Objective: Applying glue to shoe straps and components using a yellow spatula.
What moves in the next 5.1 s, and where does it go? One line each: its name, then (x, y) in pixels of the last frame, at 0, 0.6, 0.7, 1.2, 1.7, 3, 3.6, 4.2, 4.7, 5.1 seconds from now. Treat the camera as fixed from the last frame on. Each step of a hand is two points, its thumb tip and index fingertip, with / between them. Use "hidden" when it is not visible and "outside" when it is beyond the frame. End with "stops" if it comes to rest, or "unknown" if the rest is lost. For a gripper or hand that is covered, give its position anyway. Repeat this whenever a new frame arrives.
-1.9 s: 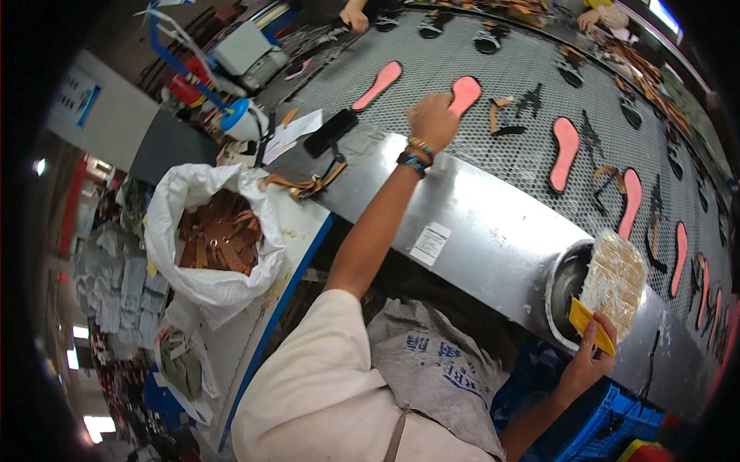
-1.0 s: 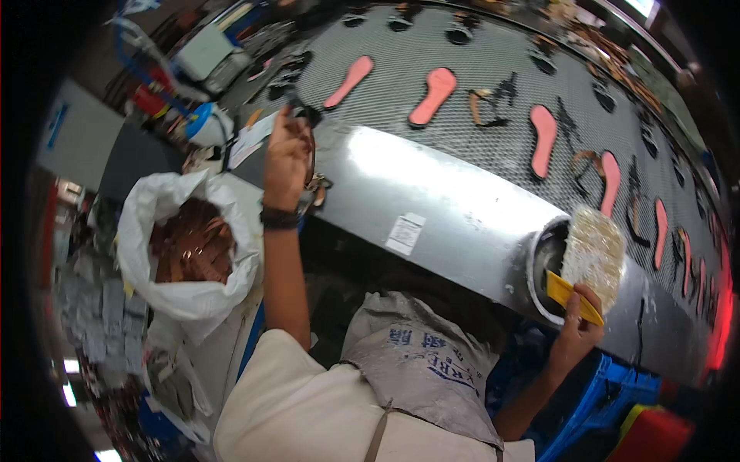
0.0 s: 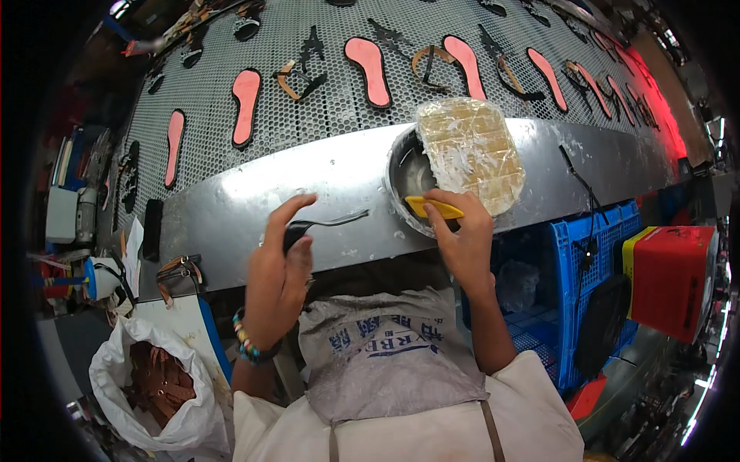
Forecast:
yellow spatula: (434, 208) (425, 201) (427, 208) (440, 209) (445, 205) (428, 204) (466, 204) (462, 195) (464, 208) (425, 212)
tan and black shoe strap: (303, 229) (352, 235) (353, 237) (334, 229) (363, 219) (372, 241) (239, 106) (261, 106) stops
tan and black shoe strap: (178, 273) (178, 273) (178, 273) (178, 273) (178, 273) (178, 273) (178, 273) (174, 283) (177, 262) (334, 290)
left hand: (306, 237)/(312, 221) (358, 209)/(360, 220) (363, 211)/(366, 219) (320, 200)/(344, 203) (358, 226)/(369, 203) (438, 318)/(422, 300) (249, 131)/(249, 119) (178, 275)/(179, 260) (168, 234)/(173, 225) (349, 240)/(347, 242)
right hand: (430, 208)/(433, 197) (423, 202)/(423, 191) (426, 207)/(425, 194) (437, 208)/(437, 198) (442, 206)/(442, 194) (428, 206)/(428, 195) (461, 204)/(462, 194) (460, 192)/(458, 182) (459, 207)/(459, 198) (424, 211)/(426, 200)

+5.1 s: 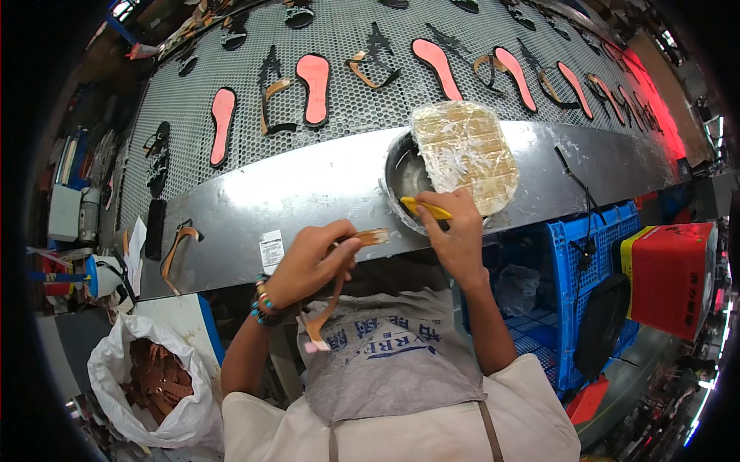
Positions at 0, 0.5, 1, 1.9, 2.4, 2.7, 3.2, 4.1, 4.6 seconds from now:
yellow spatula: (425, 208) (435, 211) (414, 208) (397, 211) (407, 208) (425, 208) (431, 212) (318, 227) (312, 229)
tan and black shoe strap: (338, 277) (365, 260) (349, 258) (249, 180) (316, 186) (249, 155) (193, 131) (193, 145) (193, 145)
left hand: (351, 234)/(350, 236) (379, 219)/(376, 233) (365, 229)/(373, 238) (315, 207)/(294, 207) (343, 198)/(328, 198) (301, 185)/(288, 184) (219, 135)/(214, 142) (237, 263)/(233, 253) (239, 270)/(237, 268)
right hand: (425, 208)/(426, 196) (427, 208)/(430, 197) (409, 209)/(410, 198) (398, 208)/(399, 200) (402, 206)/(404, 196) (422, 206)/(421, 197) (427, 210)/(426, 202) (321, 224)/(320, 218) (310, 223)/(309, 218)

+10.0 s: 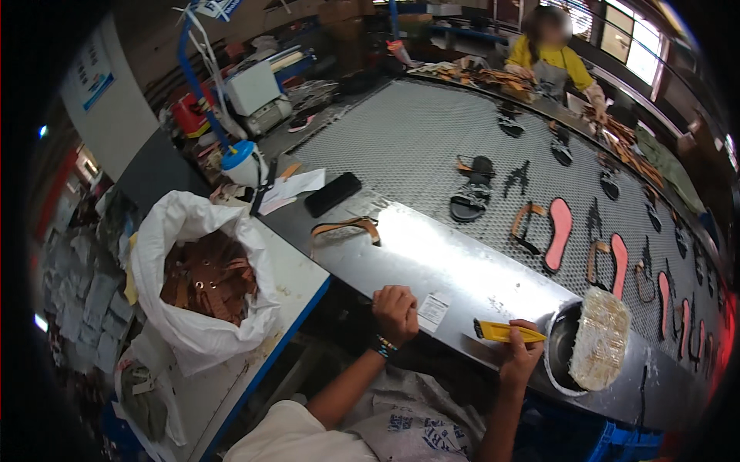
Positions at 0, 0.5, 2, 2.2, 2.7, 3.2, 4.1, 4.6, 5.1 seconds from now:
yellow spatula: (509, 333) (507, 332) (482, 306) (477, 303) (474, 306) (474, 316) (471, 310) (463, 306) (459, 302)
left hand: (412, 306)/(412, 305) (410, 305)/(409, 305) (391, 282)/(384, 279) (378, 274)/(380, 276) (381, 261)/(378, 269) (377, 283)/(377, 276) (389, 294)/(389, 293) (383, 289)/(384, 288) (381, 287)/(381, 286)
right hand: (515, 329)/(513, 324) (515, 328)/(515, 322) (479, 304)/(477, 298) (477, 300)/(475, 294) (474, 303)/(471, 298) (476, 313)/(473, 308) (476, 306)/(472, 303) (468, 301)/(464, 297) (463, 298)/(459, 294)

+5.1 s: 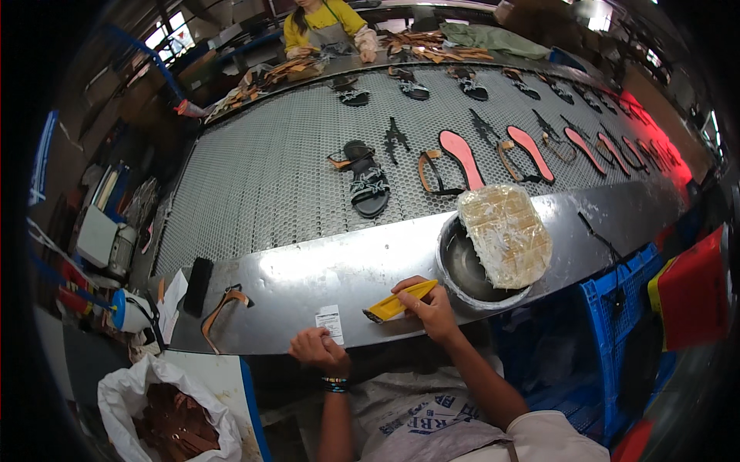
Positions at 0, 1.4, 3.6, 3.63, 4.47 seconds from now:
yellow spatula: (400, 300) (409, 284) (415, 271) stops
right hand: (401, 294)/(395, 293) (412, 273)/(410, 268) (426, 262)/(421, 252) (426, 261)/(421, 252) (420, 264)/(416, 258)

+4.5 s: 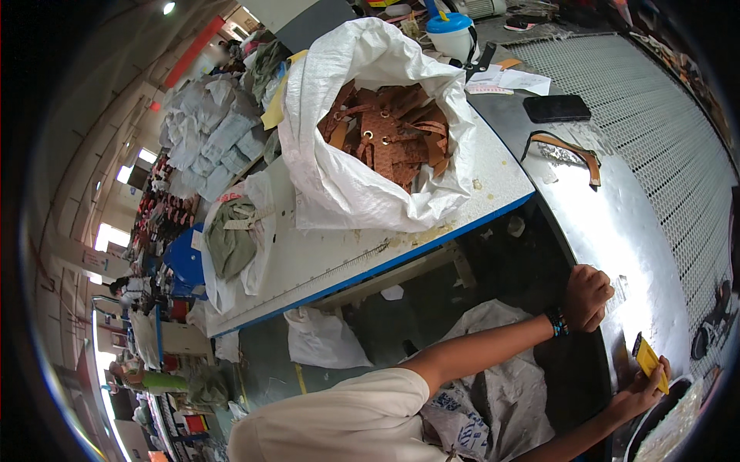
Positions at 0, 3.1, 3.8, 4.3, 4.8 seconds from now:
yellow spatula: (650, 363) hidden (663, 349) (657, 357) (654, 353)
left hand: (600, 306)/(608, 290) (666, 369)/(667, 345) (662, 378)/(664, 352) (653, 301)/(652, 282) (501, 63)/(533, 62)

